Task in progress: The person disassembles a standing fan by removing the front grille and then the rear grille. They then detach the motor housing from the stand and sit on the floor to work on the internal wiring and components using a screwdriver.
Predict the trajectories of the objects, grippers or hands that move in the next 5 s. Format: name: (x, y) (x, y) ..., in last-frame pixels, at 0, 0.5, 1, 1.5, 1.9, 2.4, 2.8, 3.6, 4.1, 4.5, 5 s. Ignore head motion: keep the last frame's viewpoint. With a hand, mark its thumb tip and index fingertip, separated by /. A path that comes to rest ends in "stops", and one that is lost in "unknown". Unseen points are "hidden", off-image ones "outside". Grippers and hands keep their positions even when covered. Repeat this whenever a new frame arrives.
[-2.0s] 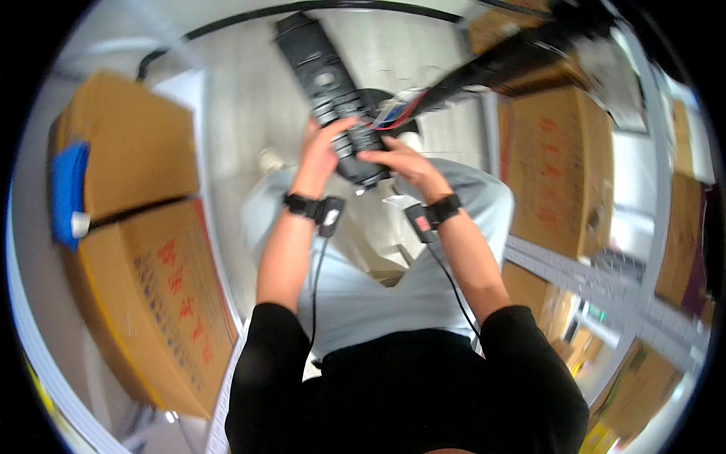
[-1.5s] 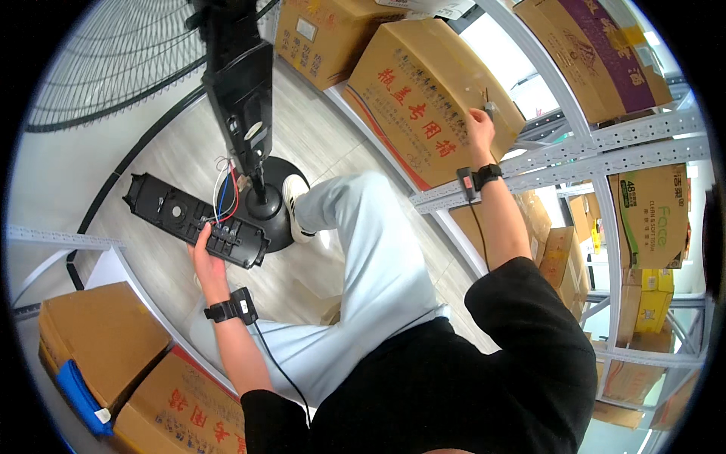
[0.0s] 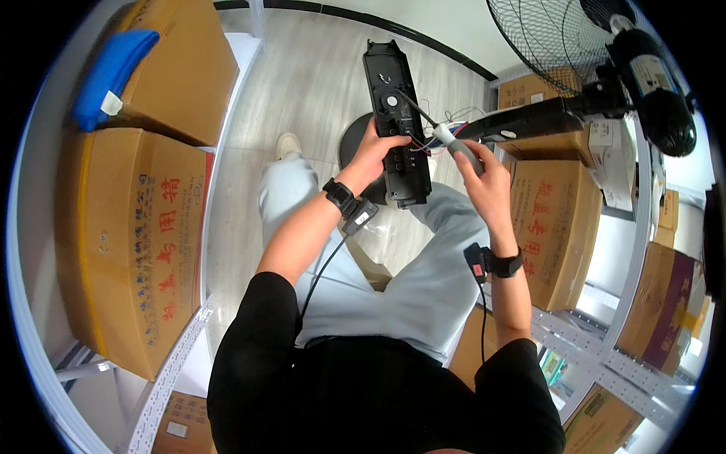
gray-handled screwdriver: (445, 135) (439, 112) (436, 115) (458, 151) (455, 162) (456, 161) (456, 162) (458, 162) (457, 162) (461, 159) (463, 151)
left hand: (409, 139)/(398, 119) (407, 146)/(393, 124) (409, 151)/(396, 127) (406, 142)/(370, 92) (408, 140)/(393, 96) (408, 139)/(403, 111) (406, 128)/(407, 119) (403, 125)/(407, 124) (403, 126)/(407, 124) (404, 127)/(408, 125) (412, 139)/(408, 106)
right hand: (458, 156)/(465, 145) (447, 127)/(457, 116) (443, 127)/(454, 118) (470, 171)/(478, 161) (469, 184)/(477, 171) (470, 184)/(480, 171) (471, 183)/(479, 171) (471, 185)/(480, 168) (473, 184)/(480, 168) (475, 184)/(483, 164) (480, 174)/(487, 155)

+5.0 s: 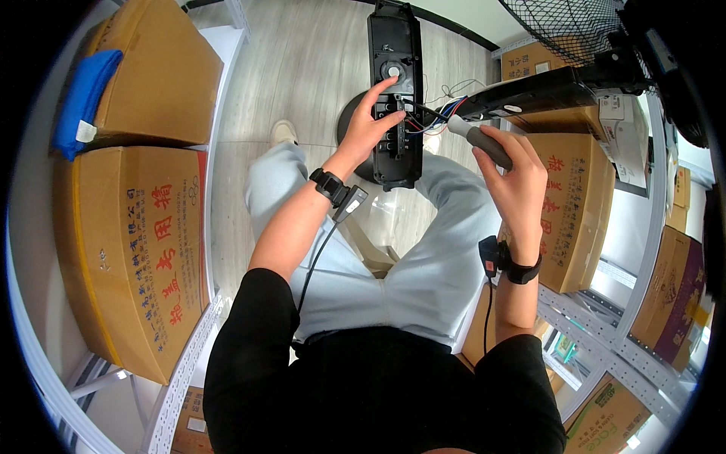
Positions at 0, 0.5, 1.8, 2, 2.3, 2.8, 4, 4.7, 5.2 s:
gray-handled screwdriver: (459, 126) (447, 119) (436, 99) (438, 97) (436, 98) (434, 94) (434, 104) stops
right hand: (481, 151)/(487, 129) (467, 140)/(471, 119) (468, 104)/(480, 86) (465, 100)/(478, 82) (471, 97)/(487, 84) (463, 99)/(482, 89) (465, 103)/(484, 99) (466, 104)/(485, 95) (465, 104)/(481, 99)

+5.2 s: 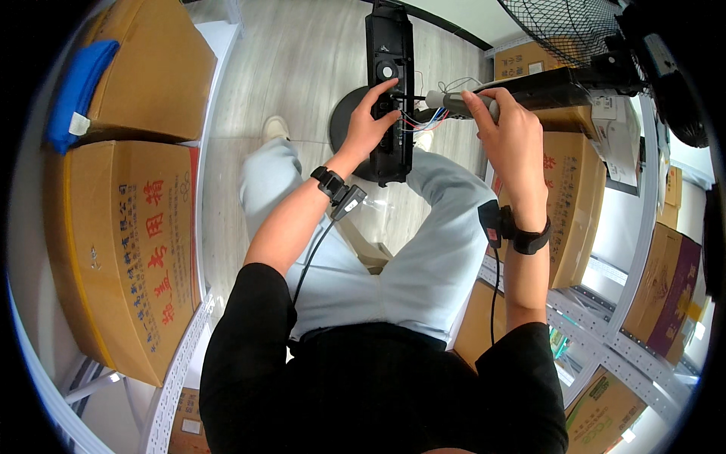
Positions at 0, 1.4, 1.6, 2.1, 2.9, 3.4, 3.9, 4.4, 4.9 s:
gray-handled screwdriver: (437, 100) (458, 85) (454, 79) (447, 73) (435, 65) (428, 64) (421, 62) (455, 104) (451, 114)
left hand: (400, 114)/(396, 80) (402, 112)/(394, 78) (405, 115)/(398, 81) (402, 111)/(392, 79) (401, 111)/(390, 80) (402, 112)/(392, 81) (401, 112)/(391, 81) (391, 97)/(387, 81) (392, 98)/(396, 92)
right hand: (466, 102)/(481, 98) (479, 99)/(493, 90) (476, 93)/(489, 85) (467, 85)/(481, 76) (453, 76)/(466, 65) (444, 74)/(456, 63) (434, 69)/(445, 59) (481, 121)/(490, 111) (477, 129)/(486, 117)

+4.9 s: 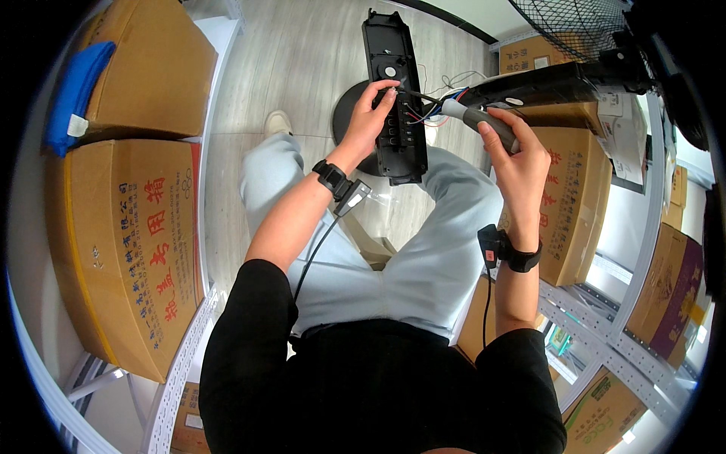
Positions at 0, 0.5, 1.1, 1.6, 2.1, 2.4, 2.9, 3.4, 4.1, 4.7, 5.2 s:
black fan switch panel: (395, 98) (394, 97) (392, 97) (394, 98) (395, 98) (394, 94) (390, 90) (379, 84) stops
gray-handled screwdriver: (455, 109) (457, 108) (454, 122) (450, 122) (448, 123) (449, 121) (471, 122) (453, 154) (438, 150) stops
left hand: (394, 92)/(399, 86) (395, 94)/(399, 90) (386, 89)/(391, 85) (386, 87)/(391, 85) (381, 86)/(388, 84) (381, 83)/(388, 83) (398, 97)/(390, 74) stops
right hand: (481, 125)/(491, 112) (484, 129)/(494, 116) (481, 140)/(484, 131) (476, 141)/(479, 131) (469, 147)/(476, 133) (470, 150)/(477, 133) (498, 148)/(502, 136) (483, 173)/(487, 155) (463, 159)/(471, 140) (459, 163)/(473, 143) (471, 170)/(479, 146)

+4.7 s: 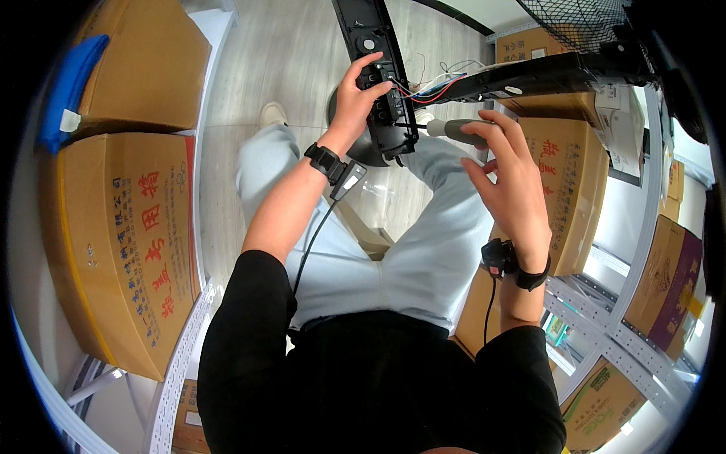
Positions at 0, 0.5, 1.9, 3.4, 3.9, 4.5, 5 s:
gray-handled screwdriver: (438, 128) (433, 132) (444, 132) (440, 132) (439, 135) (454, 91) (441, 88)
left hand: (391, 86)/(382, 58) (392, 87)/(384, 57) (389, 86)/(359, 44) (389, 86)/(361, 44) (390, 87)/(361, 44) (395, 89)/(366, 44) (397, 90)/(370, 44)
right hand: (458, 149)/(472, 128) (471, 156)/(479, 132) (474, 141)/(484, 126) (471, 143)/(476, 124) (467, 154)/(472, 130) (485, 119)/(495, 97) (469, 112)/(477, 90)

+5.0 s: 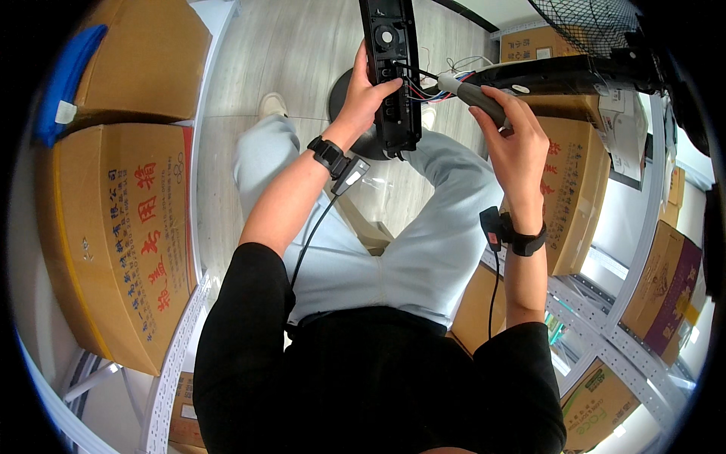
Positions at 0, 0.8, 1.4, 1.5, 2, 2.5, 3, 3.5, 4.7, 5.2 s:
black fan switch panel: (391, 68) (398, 72) (397, 74) (390, 71) (366, 67) (366, 65) (375, 59) (372, 59) (357, 63) (367, 64)
gray-handled screwdriver: (449, 83) (452, 80) (475, 56) (483, 59) (525, 100) (482, 137) (389, 99) (379, 101) (360, 113) (367, 111)
left hand: (401, 83)/(375, 36) (405, 89)/(384, 40) (405, 86)/(378, 47) (399, 80)/(371, 46) (376, 70)/(345, 41) (372, 64)/(338, 35) (380, 59)/(344, 28) (381, 62)/(331, 30) (357, 72)/(317, 39) (369, 69)/(332, 35)
right hand: (476, 109)/(485, 86) (485, 108)/(482, 84) (502, 87)/(512, 68) (510, 92)/(523, 74) (542, 138)/(510, 117) (467, 157)/(467, 148) (381, 121)/(398, 101) (376, 123)/(393, 106) (390, 83)/(401, 85) (414, 77)/(413, 72)

